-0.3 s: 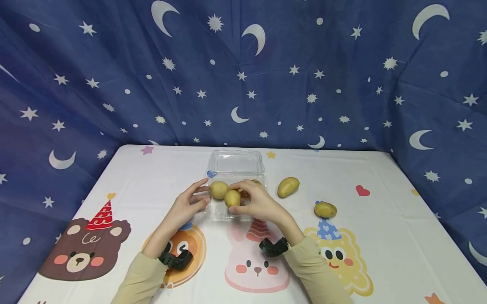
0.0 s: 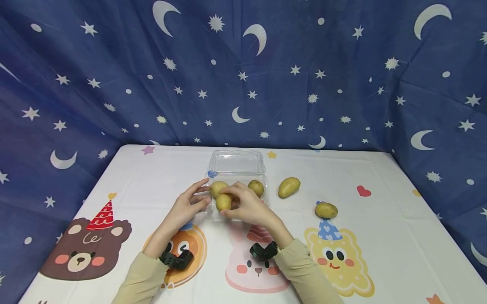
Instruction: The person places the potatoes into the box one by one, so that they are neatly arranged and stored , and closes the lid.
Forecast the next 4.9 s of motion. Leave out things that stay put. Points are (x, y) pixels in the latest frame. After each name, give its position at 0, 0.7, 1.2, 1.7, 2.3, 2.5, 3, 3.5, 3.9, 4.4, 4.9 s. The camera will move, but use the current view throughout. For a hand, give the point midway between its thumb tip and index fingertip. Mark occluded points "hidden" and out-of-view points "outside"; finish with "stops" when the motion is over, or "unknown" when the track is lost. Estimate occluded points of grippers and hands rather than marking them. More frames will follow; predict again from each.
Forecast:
right hand: (220, 203) (218, 207) (222, 207) (222, 206) (225, 206) (229, 203) (240, 199) (266, 191) (285, 189) (305, 193) (320, 200)

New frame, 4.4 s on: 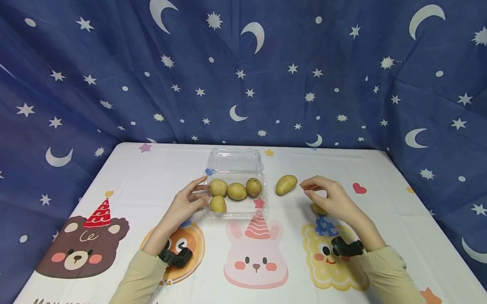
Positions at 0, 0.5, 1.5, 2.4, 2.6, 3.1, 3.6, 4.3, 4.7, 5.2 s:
oval yellow potato: (320, 208) (320, 208) (322, 206) (322, 206) (322, 207) (323, 205) (317, 201) (307, 198) (298, 198) (285, 197)
right hand: (302, 190) (317, 197) (319, 207) (320, 208) (320, 208) (320, 207) (313, 202) (304, 199) (295, 199) (283, 198)

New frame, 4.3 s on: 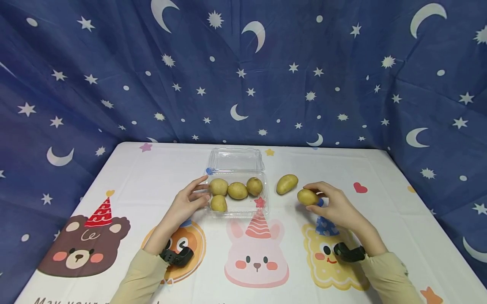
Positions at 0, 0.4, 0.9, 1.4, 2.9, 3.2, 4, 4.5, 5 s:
oval yellow potato: (308, 198) (299, 197) (286, 196) (274, 196) (239, 197) (235, 198) (232, 203) stops
right hand: (305, 198) (296, 198) (283, 198) (271, 198) (236, 199) (234, 200) (230, 201) (234, 200) (240, 196)

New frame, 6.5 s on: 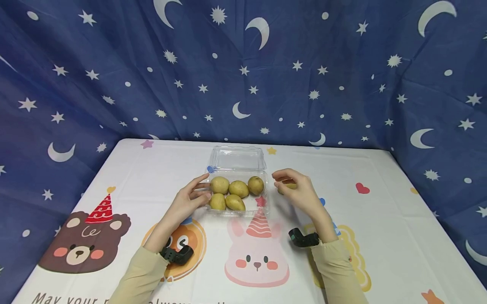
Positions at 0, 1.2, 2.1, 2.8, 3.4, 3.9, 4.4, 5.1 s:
long yellow potato: (289, 184) (288, 184) (288, 184) (288, 185) (290, 185) (288, 184) (285, 183) (273, 184)
right hand: (273, 180) (289, 179) (287, 183) (286, 185) (288, 187) (286, 186) (282, 184) (269, 186)

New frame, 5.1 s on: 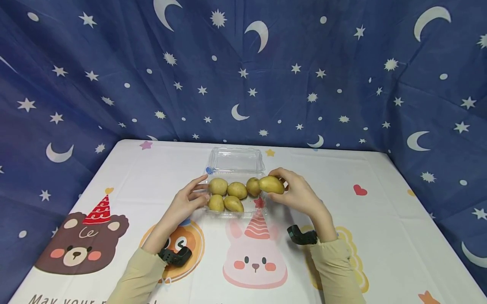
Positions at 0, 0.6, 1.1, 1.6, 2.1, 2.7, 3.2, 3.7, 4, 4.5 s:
long yellow potato: (272, 185) (257, 191) (252, 196) (251, 198) (253, 200) stops
right hand: (267, 187) (252, 192) (248, 197) (246, 199) (247, 200) (245, 200) (247, 198) (251, 193) (255, 188) (264, 178)

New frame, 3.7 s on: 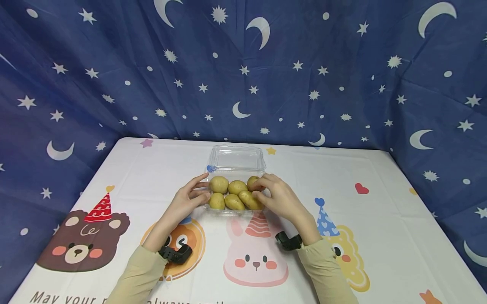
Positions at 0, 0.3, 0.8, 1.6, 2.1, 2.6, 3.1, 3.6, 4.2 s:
clear plastic box's hinged lid: (237, 157) (237, 157) (237, 157) (237, 157) (237, 158) (238, 152) (239, 146) (239, 147) (240, 163)
left hand: (208, 184) (207, 181) (204, 170) (204, 159) (207, 160) (208, 156) (207, 148) (205, 144) (203, 153)
right hand: (252, 191) (256, 187) (265, 176) unknown

